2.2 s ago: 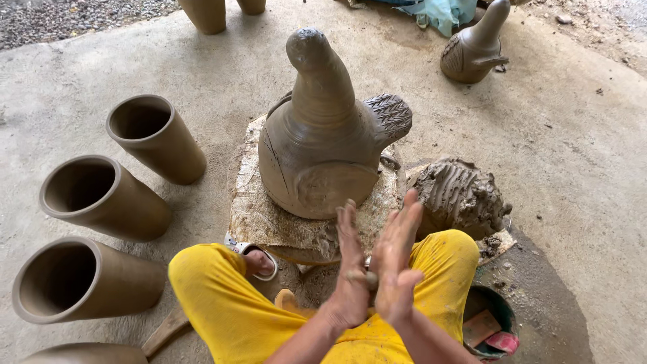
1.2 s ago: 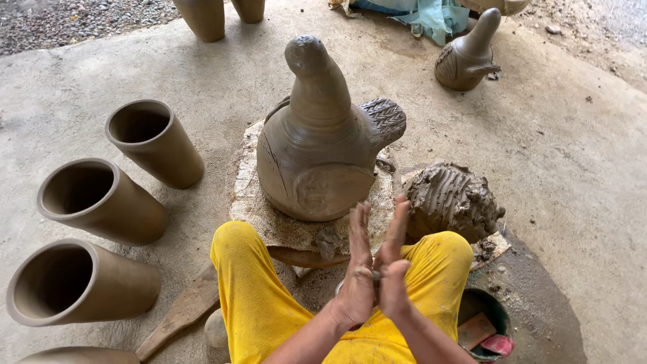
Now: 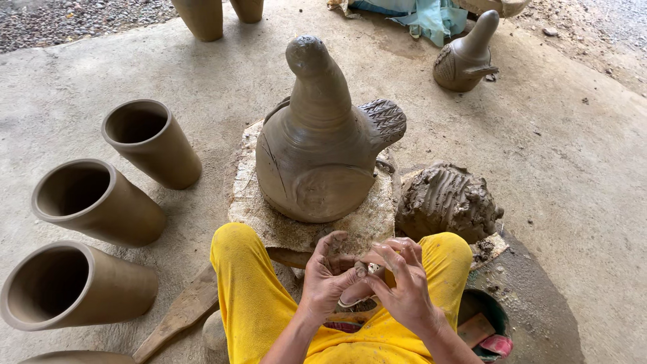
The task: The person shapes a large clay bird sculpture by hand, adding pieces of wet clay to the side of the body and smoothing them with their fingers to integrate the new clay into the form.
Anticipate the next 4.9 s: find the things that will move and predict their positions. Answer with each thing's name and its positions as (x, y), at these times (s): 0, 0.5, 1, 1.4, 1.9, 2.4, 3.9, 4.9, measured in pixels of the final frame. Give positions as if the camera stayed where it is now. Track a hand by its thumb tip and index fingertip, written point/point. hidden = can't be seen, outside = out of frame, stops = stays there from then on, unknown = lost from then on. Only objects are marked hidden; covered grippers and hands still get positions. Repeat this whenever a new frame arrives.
left hand: (362, 269)/(344, 234) (359, 276)/(337, 230) (359, 272)/(334, 225) (358, 272)/(332, 226) (353, 269)/(326, 222) (361, 271)/(336, 229) (359, 277)/(338, 236) (350, 277)/(337, 242)
right hand: (364, 275)/(375, 244) (362, 280)/(362, 260) (362, 281)/(361, 260) (360, 282)/(359, 260) (364, 276)/(359, 257) (362, 278)/(360, 255) (375, 269)/(369, 257) (365, 285)/(365, 257)

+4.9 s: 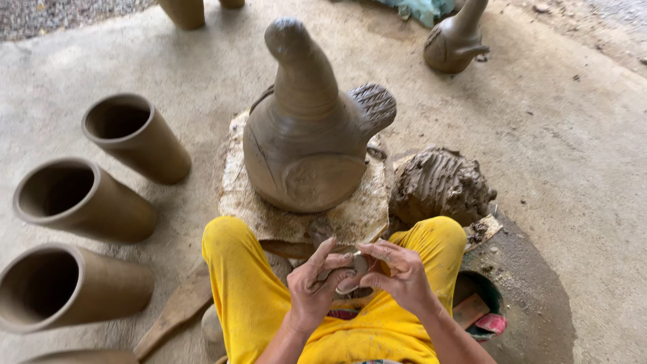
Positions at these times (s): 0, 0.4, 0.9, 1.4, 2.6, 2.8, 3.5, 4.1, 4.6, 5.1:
small wet clay piece: (360, 264) (338, 197) (313, 166) (312, 164) (311, 164) (310, 169) (313, 167) (316, 164) stops
left hand: (346, 271)/(332, 237) (298, 239)/(258, 210) (278, 238)/(242, 216) (274, 225)/(260, 208) (273, 196)/(264, 181) (283, 195)/(274, 177) (279, 195)/(271, 182) (302, 173)/(278, 172) (319, 169)/(279, 165) (312, 169)/(275, 166)
right hand: (361, 279)/(360, 251) (339, 204)/(339, 192) (315, 169)/(315, 156) (312, 168)/(312, 154) (307, 173)/(309, 155) (310, 177)/(309, 161) (316, 168)/(311, 155) (336, 174)/(318, 162) (358, 189)/(355, 172) (365, 205)/(367, 185)

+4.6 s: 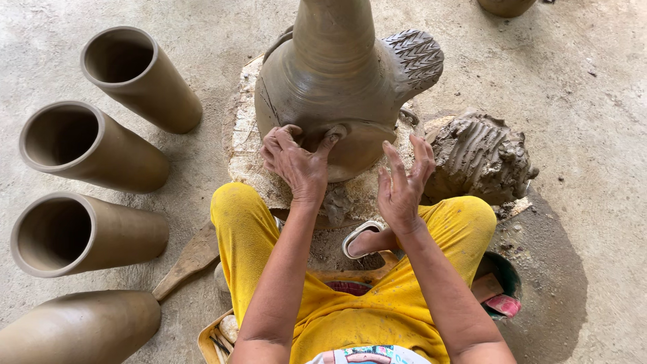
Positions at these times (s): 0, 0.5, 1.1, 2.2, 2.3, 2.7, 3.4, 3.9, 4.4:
fist-sized lump of wet clay: (337, 203) (337, 203) (337, 203) (337, 203) (337, 203) (337, 203) (337, 203) (338, 204) (361, 234)
left hand: (341, 138)/(295, 130) (332, 137)/(290, 131) (341, 131)/(290, 123) (347, 140)/(321, 116) (336, 137)/(286, 118) (323, 131)/(281, 115) (318, 135)/(286, 116) (311, 216)/(307, 201) (353, 233)/(352, 217)
right hand: (383, 164)/(383, 145) (390, 183)/(395, 161) (395, 189)/(401, 169) (401, 189)/(406, 172) (402, 190)/(409, 172) (403, 193)/(410, 174) (376, 204)/(378, 188) (332, 219)/(348, 188) (369, 248)/(369, 222)

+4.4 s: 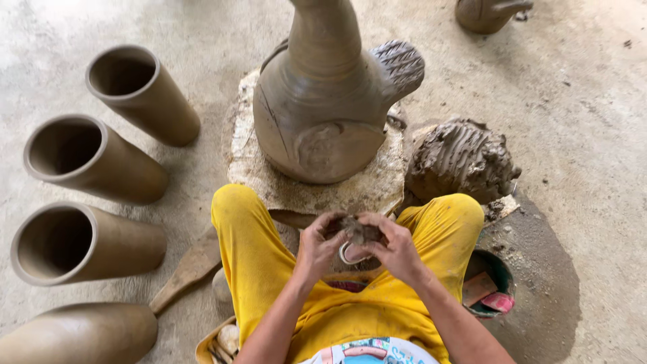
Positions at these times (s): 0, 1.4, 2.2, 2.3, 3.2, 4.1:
small wet clay piece: hidden hidden (381, 256) (391, 249) (385, 259) (380, 237)
fist-sized lump of wet clay: (355, 231) (368, 206) stops
left hand: (347, 231)/(346, 216) (339, 224)/(338, 201) (335, 242)/(360, 178) (374, 251)/(365, 179) (365, 239)/(366, 168) (368, 233)/(366, 204)
right hand: (363, 245)/(362, 220) (360, 216)/(372, 183) (427, 267)/(419, 195) (442, 273)/(430, 196) (424, 270)/(421, 200) (384, 249)/(385, 234)

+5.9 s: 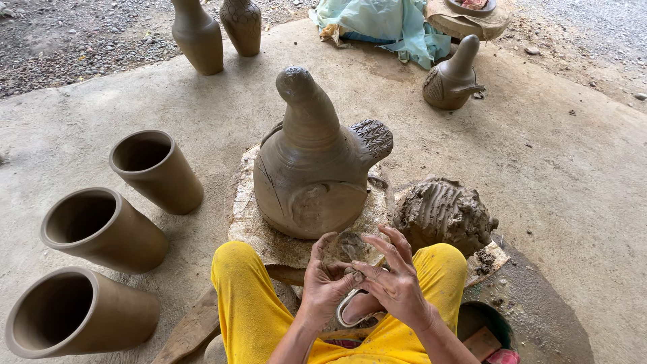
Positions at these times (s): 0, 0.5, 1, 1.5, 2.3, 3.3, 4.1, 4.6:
small wet clay piece: (358, 276) (356, 275) (365, 276) (360, 278) (360, 283) (364, 272) (327, 212) (319, 191)
left hand: (358, 272)/(335, 232) (353, 272)/(330, 232) (362, 289)/(335, 243) (359, 282)/(322, 228) (357, 277)/(325, 231) (363, 275)/(339, 237) (320, 221)/(317, 209) (315, 194)/(279, 177)
right hand: (360, 285)/(354, 266) (361, 287)/(357, 262) (370, 289)/(367, 268) (369, 287)/(364, 271) (364, 295)/(362, 270) (364, 284)/(370, 261) (332, 218)/(335, 211) (325, 197)/(328, 192)

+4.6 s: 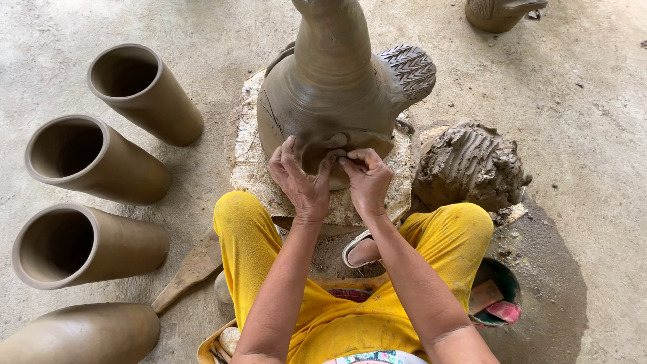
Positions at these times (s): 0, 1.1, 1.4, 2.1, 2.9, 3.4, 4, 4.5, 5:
fist-sized lump of wet clay: (365, 204) (365, 204) (365, 204) (365, 204) (365, 204) (372, 197) (375, 259) (377, 259) (378, 266)
left hand: (332, 158)/(291, 138) (334, 155)/(286, 132) (333, 158)/(290, 128) (335, 156)/(286, 126) (304, 170)/(284, 158) (343, 244)/(338, 221) (383, 286)/(370, 243) (373, 287)/(369, 248) (371, 282)/(370, 257)
right hand: (343, 160)/(347, 154) (341, 156)/(354, 155) (345, 157)/(360, 155) (386, 183)/(394, 179) (376, 209)/(387, 183) (365, 215)/(378, 183) (384, 278)/(387, 247) (388, 282)/(390, 251) (387, 287)/(390, 257)

